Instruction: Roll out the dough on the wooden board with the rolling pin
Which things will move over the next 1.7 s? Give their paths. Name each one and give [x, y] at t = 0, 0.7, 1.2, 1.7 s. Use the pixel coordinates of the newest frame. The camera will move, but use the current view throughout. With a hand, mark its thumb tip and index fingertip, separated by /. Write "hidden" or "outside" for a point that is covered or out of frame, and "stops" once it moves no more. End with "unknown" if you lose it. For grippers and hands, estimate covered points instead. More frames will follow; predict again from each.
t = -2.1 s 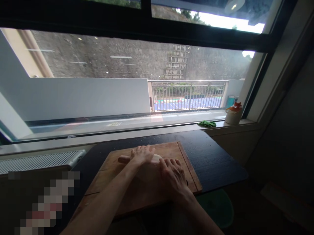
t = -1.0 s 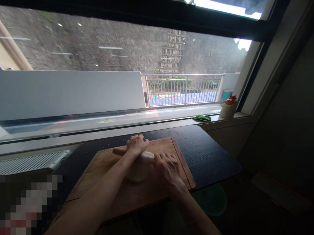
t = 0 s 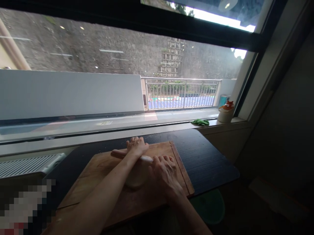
wooden rolling pin: [142, 159] [138, 166] [159, 176] [162, 175]
left hand: [146, 143]/[143, 142] [135, 152]/[135, 151] [147, 150]/[147, 150] [151, 146]/[151, 144]
right hand: [152, 168]/[154, 165] [159, 173]/[155, 172] [185, 189]/[179, 183] [184, 185]/[181, 185]

